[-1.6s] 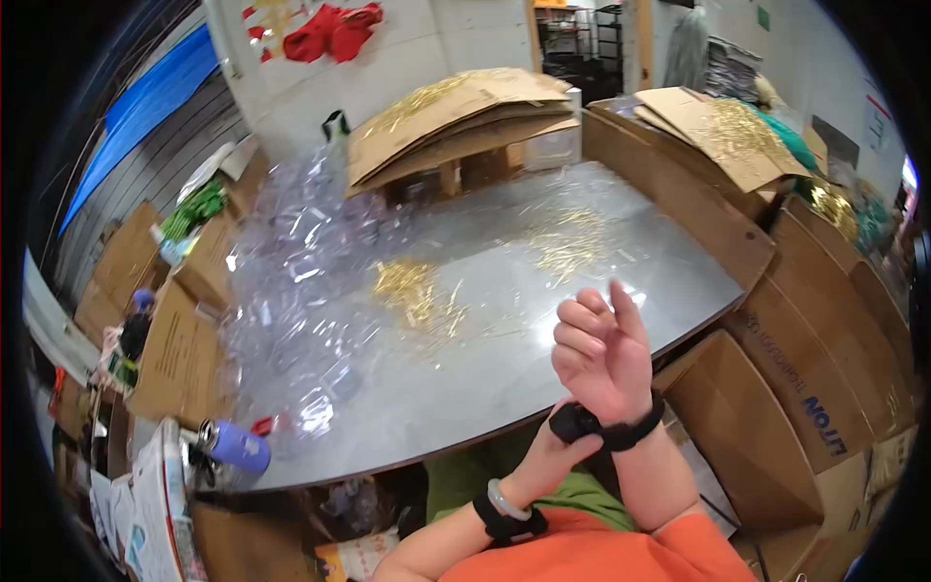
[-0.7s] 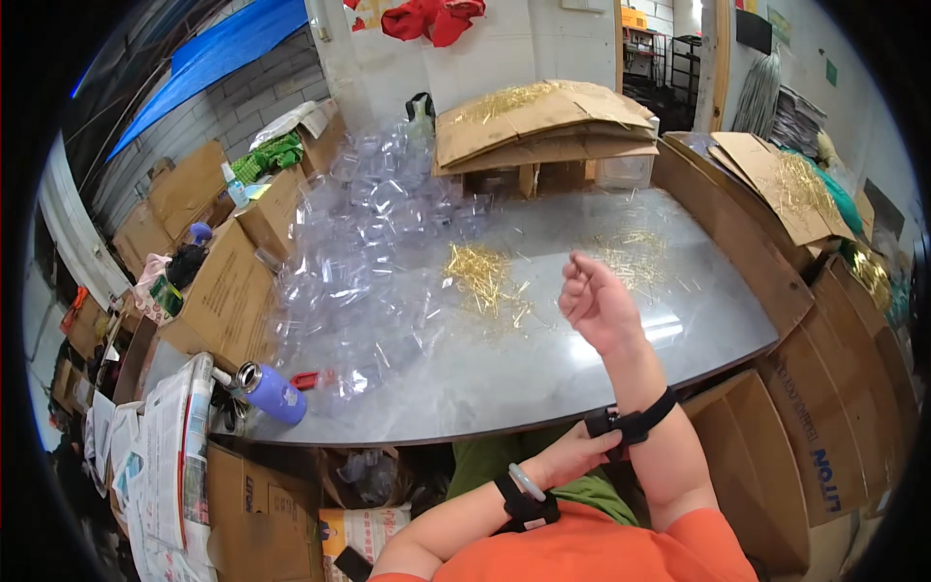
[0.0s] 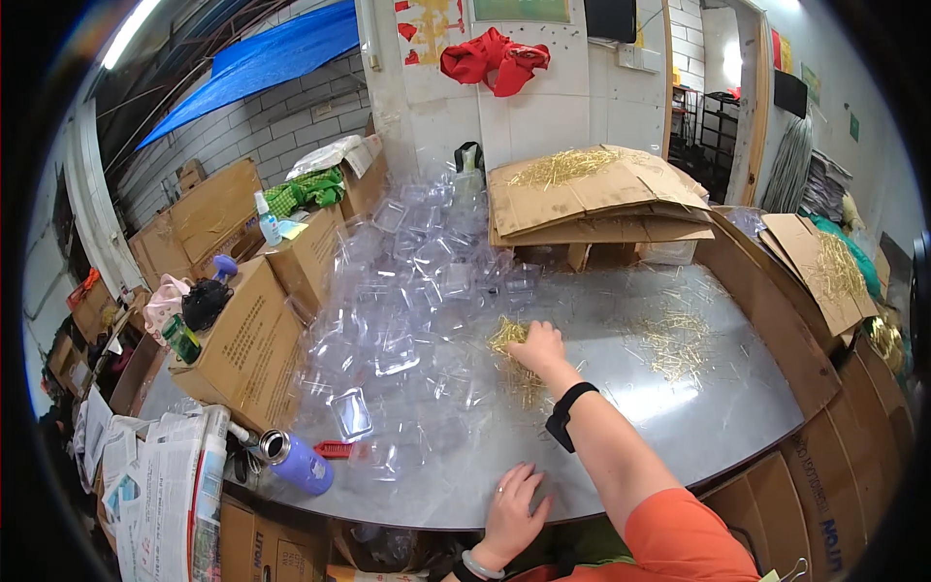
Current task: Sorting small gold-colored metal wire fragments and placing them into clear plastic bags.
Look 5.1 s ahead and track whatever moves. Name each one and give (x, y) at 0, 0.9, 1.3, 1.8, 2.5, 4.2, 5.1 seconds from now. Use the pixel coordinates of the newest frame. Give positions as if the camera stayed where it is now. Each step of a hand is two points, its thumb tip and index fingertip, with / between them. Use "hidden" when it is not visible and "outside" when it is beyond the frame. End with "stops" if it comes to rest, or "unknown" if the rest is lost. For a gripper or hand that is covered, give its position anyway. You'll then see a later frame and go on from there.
large tangle of gold wire pieces: (509, 340) (561, 325) (564, 301) (551, 297) (573, 298) (627, 285) (609, 288)
left hand: (549, 497)/(540, 475) (512, 401)/(508, 357) (507, 402)/(496, 382) (522, 363)/(510, 350) (487, 386)/(479, 366) (527, 486)/(520, 473) (533, 487)/(526, 474)
right hand: (510, 345)/(535, 328) (583, 320)/(562, 319) (586, 285)/(561, 285) (563, 288)/(550, 285) (582, 296)/(570, 294) (638, 281)/(634, 281) (631, 262)/(624, 265)

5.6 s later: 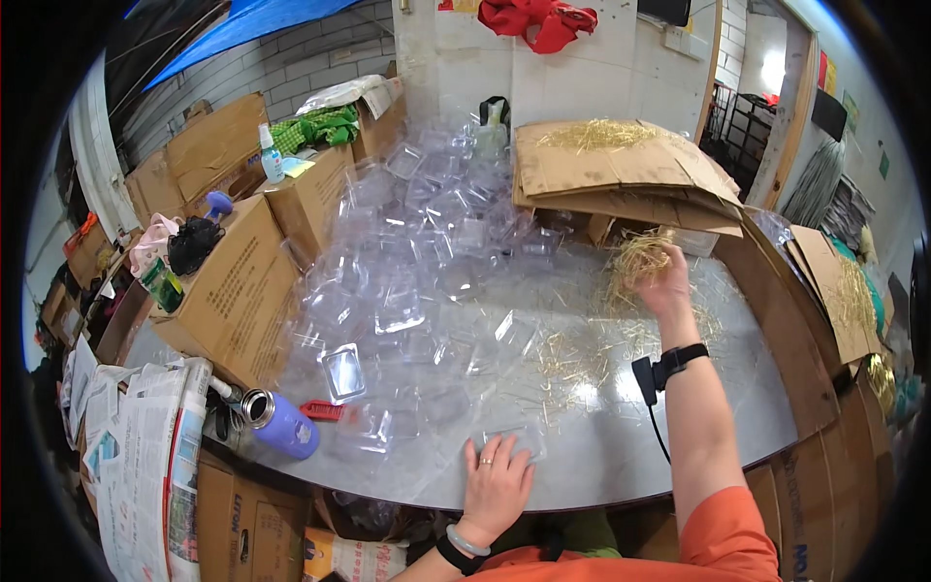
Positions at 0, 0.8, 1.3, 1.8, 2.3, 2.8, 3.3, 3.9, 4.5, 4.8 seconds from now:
large tangle of gold wire pieces: (637, 262) (623, 263) (627, 280) (627, 253) (623, 259) (646, 266) (620, 246) (512, 258) (501, 299) (501, 299)
right hand: (669, 243)/(652, 237) (643, 244)/(628, 247) (645, 257)/(640, 254) (640, 263)/(639, 239) (639, 259)/(639, 247) (664, 255)/(662, 251) (640, 229)/(631, 230) (520, 252)/(514, 241) (573, 458)/(568, 417) (570, 490)/(576, 447)

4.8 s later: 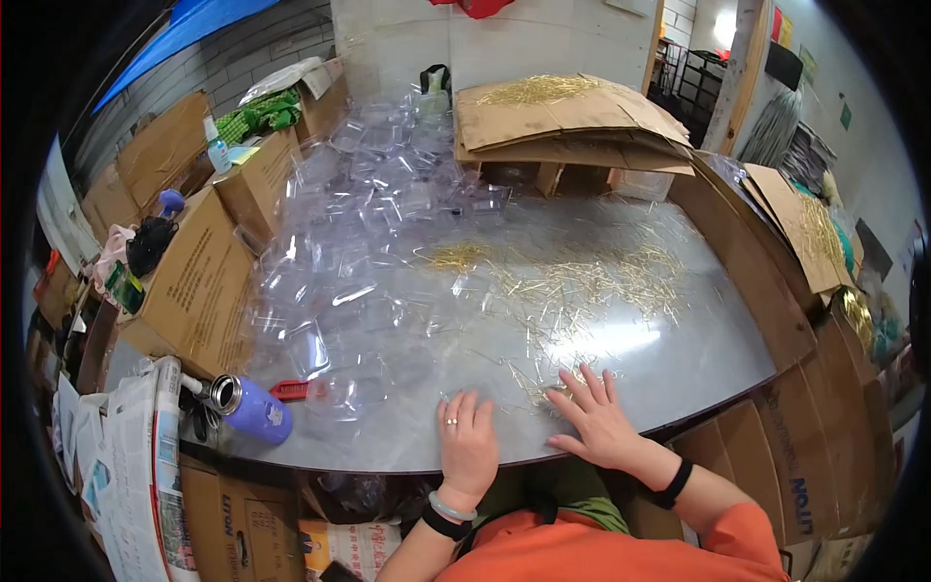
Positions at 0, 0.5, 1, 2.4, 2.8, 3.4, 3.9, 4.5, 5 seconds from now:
small bunch of gold wire pieces: hidden hidden hidden (556, 391) (556, 399) (557, 401) (557, 412) (557, 416) (563, 421)
left hand: (487, 424)/(486, 402) (527, 453)/(528, 432) (528, 437)/(523, 408) (568, 426)/(546, 389) (552, 431)/(551, 400) (550, 425)/(559, 398) (554, 428)/(548, 384) (558, 437)/(554, 400) (556, 438)/(551, 393)
right hand: (551, 439)/(551, 394) (543, 420)/(542, 394) (559, 427)/(558, 402) (542, 367)/(535, 357) (566, 374)/(574, 364) (545, 355)/(544, 344) (553, 383)/(549, 370) (579, 438)/(569, 408) (570, 437)/(568, 398)

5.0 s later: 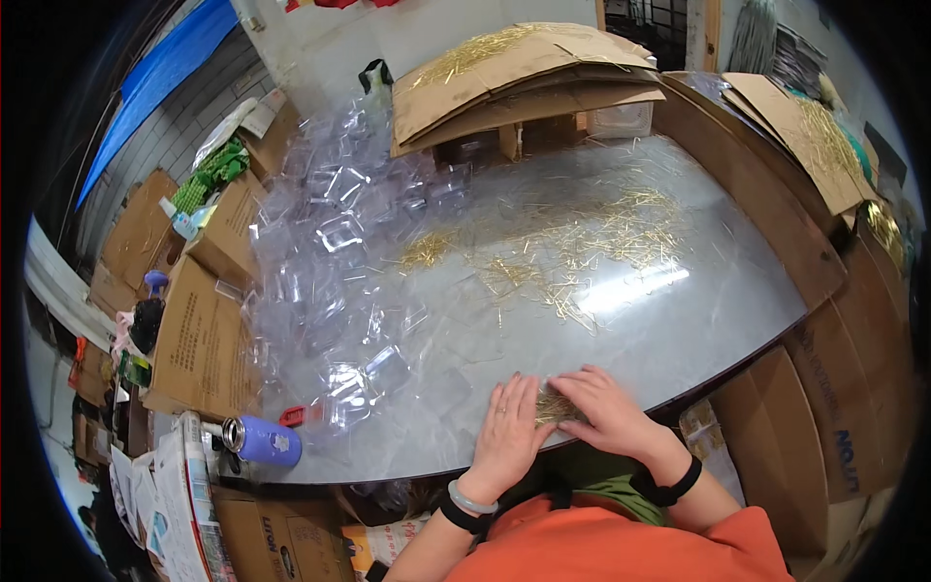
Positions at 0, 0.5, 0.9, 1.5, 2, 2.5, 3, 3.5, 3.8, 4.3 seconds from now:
small bunch of gold wire pieces: (553, 407) (549, 404) (531, 405) (536, 403) (538, 414) (532, 409) (526, 403) (523, 402) (529, 392) (532, 394)
left hand: (551, 425)/(535, 379) (552, 421)/(539, 372) (521, 433)/(506, 403) (537, 429)/(518, 382) (535, 432)/(531, 394) (534, 421)/(524, 383) (517, 437)/(508, 372) (514, 441)/(497, 405) (532, 439)/(518, 417) (530, 416)/(518, 378)
right hand: (563, 423)/(553, 383) (557, 426)/(546, 385) (557, 423)/(542, 392) (550, 423)/(548, 381) (546, 428)/(532, 382) (532, 423)/(523, 384) (542, 417)/(535, 386) (544, 409)/(541, 391) (546, 401)/(545, 381) (546, 414)/(537, 381)

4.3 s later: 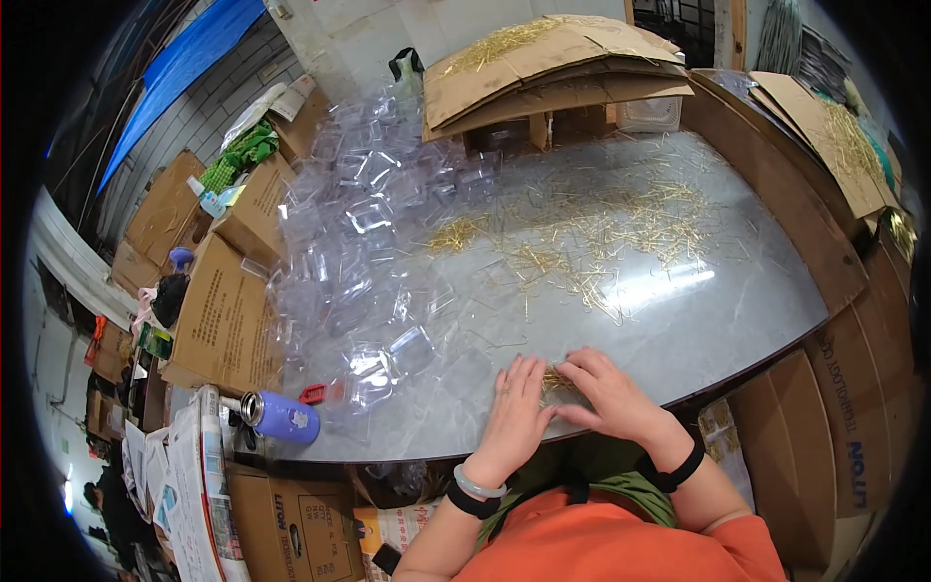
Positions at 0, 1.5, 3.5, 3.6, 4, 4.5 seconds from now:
small bunch of gold wire pieces: (554, 381) (557, 392) (555, 398) (556, 396) (547, 409) (553, 394)
left hand: (551, 404)/(542, 364) (558, 416)/(549, 379) (563, 412)/(550, 355) (563, 413)/(548, 354) (545, 428)/(523, 389) (546, 412)/(542, 377)
right hand: (567, 401)/(561, 368) (576, 399)/(562, 377) (562, 413)/(550, 375) (564, 409)/(552, 375) (572, 407)/(558, 391) (572, 404)/(559, 380)

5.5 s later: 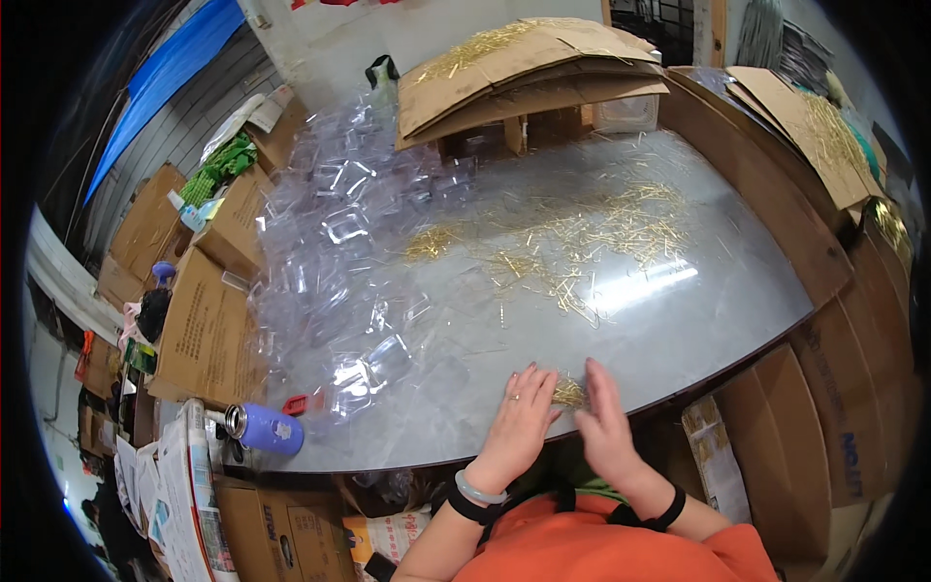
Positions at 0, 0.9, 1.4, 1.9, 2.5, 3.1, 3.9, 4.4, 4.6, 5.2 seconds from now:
small bunch of gold wire pieces: (567, 393) (562, 399) (561, 396) (547, 398) (532, 400) (538, 400) (523, 485) (520, 409) (529, 403) (538, 404)
small clear plastic box: (449, 384) (449, 384) (449, 384) (449, 384) (449, 384) (444, 382) (519, 483) (519, 406) (529, 402) (536, 404)
left hand: (552, 413)/(551, 371) (548, 419)/(543, 370) (552, 421)/(545, 376) (540, 416)/(543, 375) (526, 415)/(509, 370) (428, 397)/(429, 407) (507, 485)/(508, 490) (509, 417)/(491, 407) (531, 419)/(508, 387) (536, 423)/(525, 394)
right hand: (579, 412)/(586, 363) (578, 426)/(573, 366) (575, 415)/(567, 366) (553, 409)/(545, 369) (565, 408)/(546, 381) (567, 401)/(549, 383) (548, 486)/(527, 471) (533, 406)/(524, 382) (543, 411)/(545, 369) (552, 395)/(547, 377)

